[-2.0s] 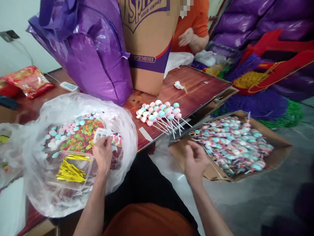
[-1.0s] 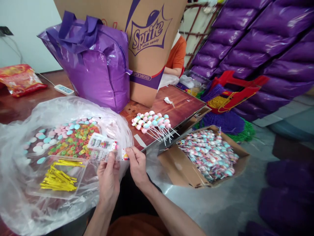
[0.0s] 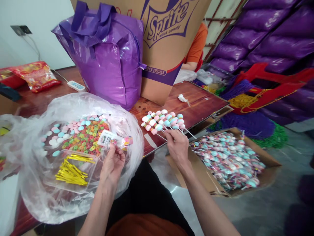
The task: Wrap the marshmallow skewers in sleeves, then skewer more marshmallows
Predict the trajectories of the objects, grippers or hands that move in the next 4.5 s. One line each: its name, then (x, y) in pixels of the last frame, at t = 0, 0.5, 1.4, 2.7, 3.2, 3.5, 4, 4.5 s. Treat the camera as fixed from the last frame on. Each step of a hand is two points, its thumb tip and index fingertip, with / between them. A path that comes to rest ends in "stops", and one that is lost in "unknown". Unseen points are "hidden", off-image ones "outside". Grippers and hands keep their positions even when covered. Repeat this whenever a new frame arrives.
clear printed candy sleeve: (122, 142) (121, 143) (125, 148) (102, 151) (12, 191) (24, 187) (31, 178) (30, 175)
marshmallow skewer with blue end: (149, 127) (145, 145) (135, 152) (102, 151) (15, 193) (25, 189) (32, 180) (31, 177)
left hand: (113, 144)/(114, 145) (113, 141)/(113, 145) (117, 144)/(117, 145) (111, 159)/(116, 157) (34, 199)/(38, 200) (34, 197)/(35, 206) (41, 190)/(34, 195) (40, 190)/(33, 191)
right hand: (166, 132)/(163, 133) (165, 152)/(162, 155) (153, 159)/(150, 165) (113, 165)/(115, 167) (80, 176)/(80, 180) unknown

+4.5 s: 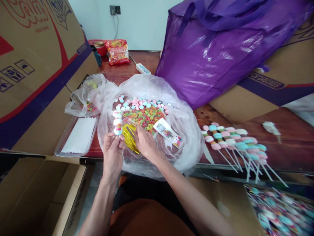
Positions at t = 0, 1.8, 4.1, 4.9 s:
clear printed candy sleeve: (118, 123) (183, 137) hidden hidden
marshmallow skewer with blue end: (118, 125) (182, 138) hidden hidden
gold twist tie: (133, 131) (174, 148) hidden hidden
clear printed candy sleeve: hidden hidden (187, 136) (194, 149)
left hand: (122, 137)/(115, 135) (178, 149)/(170, 147) (190, 138)/(184, 136) (200, 148)/(187, 149)
right hand: (138, 135)/(135, 131) (175, 148)/(180, 152) (251, 188)/(247, 180) (208, 150)/(210, 167)

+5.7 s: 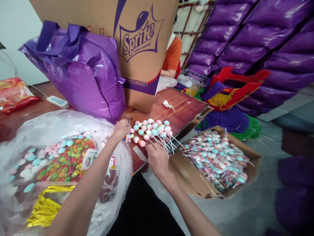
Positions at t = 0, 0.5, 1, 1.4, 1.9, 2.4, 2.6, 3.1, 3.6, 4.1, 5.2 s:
clear printed candy sleeve: (128, 130) (129, 133) (129, 135) (129, 137) (121, 131) (140, 117) (139, 119) (127, 128) (126, 131) (130, 130) (117, 152)
marshmallow skewer with pink end: (136, 139) (138, 137) (136, 139) (135, 140) (127, 147) (130, 145) stops
left hand: (129, 126)/(129, 128) (131, 129)/(129, 131) (131, 132)/(128, 134) (131, 134)/(129, 137) (120, 130)/(118, 133) (137, 122)/(137, 120) (137, 122)/(138, 120) (128, 133)/(129, 130) (127, 134)/(129, 131) (129, 134)/(133, 133) (114, 147)/(112, 147)
right hand: (149, 147)/(148, 151) (150, 145)/(146, 149) (148, 146)/(144, 150) (143, 146)/(139, 149) (139, 153)/(138, 157) (156, 140)/(155, 141) (156, 138)/(154, 143) (151, 149)/(146, 152) (150, 150)/(146, 153) (147, 149)/(143, 153) unknown

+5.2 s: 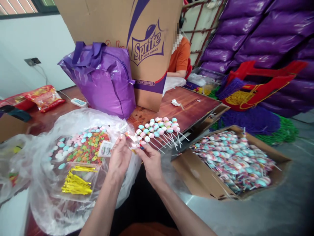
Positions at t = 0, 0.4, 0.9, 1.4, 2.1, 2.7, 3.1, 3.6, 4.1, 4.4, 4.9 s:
clear printed candy sleeve: (129, 140) (125, 161) (129, 162) (119, 152) (117, 152) (117, 156) (117, 157) stops
marshmallow skewer with pink end: (138, 139) (138, 139) (138, 139) (139, 139) (140, 153) (131, 158) (128, 162) (127, 165) (125, 162) (123, 163) (119, 159)
left hand: (126, 135)/(124, 136) (119, 158)/(117, 160) (120, 160)/(119, 162) (108, 151)/(109, 155) (105, 150)/(108, 154) (105, 152)/(108, 156) (111, 153)/(113, 155) (107, 156)/(111, 156) (112, 155)/(118, 154) (114, 155)/(120, 155) (113, 155)/(121, 155)

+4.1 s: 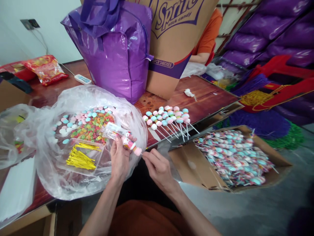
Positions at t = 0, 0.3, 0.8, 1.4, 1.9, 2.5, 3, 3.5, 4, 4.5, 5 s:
clear printed candy sleeve: (123, 138) (124, 139) (123, 139) (114, 138) (111, 138) (70, 151) (42, 164) (62, 152) (90, 142) (101, 141) (110, 137)
marshmallow skewer with pink end: (131, 145) (129, 145) (124, 142) (115, 138) (110, 138) (67, 153) (40, 167) (60, 154) (88, 144) (98, 144) (108, 139)
gold twist tie: hidden hidden hidden hidden hidden hidden hidden (81, 153) (92, 156) (101, 159) (113, 152)
left hand: (120, 136)/(125, 136) (122, 137)/(127, 137) (121, 136)/(128, 137) (116, 137)/(120, 138) (120, 144)/(124, 142) (79, 165)/(87, 161) (52, 173)/(53, 180) (62, 164)/(62, 166) (89, 157)/(90, 158) (99, 156)/(101, 161) (110, 152)/(110, 154)
right hand: (147, 156)/(141, 158) (143, 157)/(138, 161) (135, 152)/(130, 155) (133, 157)/(130, 163) (124, 153)/(122, 160) (92, 160)/(98, 172) (92, 156)/(91, 155) (85, 154)/(86, 158) (97, 155)/(98, 158) (105, 156)/(105, 160) (117, 150)/(113, 154)

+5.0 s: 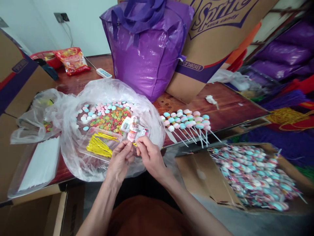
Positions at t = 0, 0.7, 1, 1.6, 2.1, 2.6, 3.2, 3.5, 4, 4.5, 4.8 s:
clear printed candy sleeve: (133, 129) (146, 159) (183, 144) (210, 154) hidden hidden hidden hidden hidden hidden hidden
marshmallow skewer with pink end: (133, 131) (146, 159) (182, 145) (211, 155) hidden hidden hidden hidden hidden hidden hidden
gold twist tie: (135, 144) hidden hidden (223, 172) hidden hidden hidden hidden hidden hidden hidden
clear printed candy sleeve: hidden hidden hidden (145, 126) (136, 126) (155, 130) (164, 135) (167, 133) (151, 127) (153, 129) (158, 131)
marshmallow skewer with white end: (167, 123) (167, 123) (167, 123) (167, 123) (167, 123) (167, 123) (167, 123) (167, 123) (173, 121) (172, 139) (167, 140)
left hand: (134, 143)/(132, 146) (144, 137)/(150, 140) (179, 156)/(174, 153) (231, 174)/(233, 179) (138, 128)/(136, 129) (152, 135)/(148, 134) (157, 130)/(153, 135) (159, 130)/(150, 133) (139, 124)/(139, 128) (144, 122)/(140, 127) (148, 124)/(144, 129)
right hand: (139, 143)/(134, 146) (163, 146)/(160, 151) (194, 156)/(184, 157) (228, 180)/(223, 177) (214, 155)/(213, 154) (157, 133)/(156, 134) (173, 134)/(176, 147) (181, 130)/(180, 143) (185, 131)/(179, 133) (194, 146)/(188, 149) (186, 146)/(181, 150)

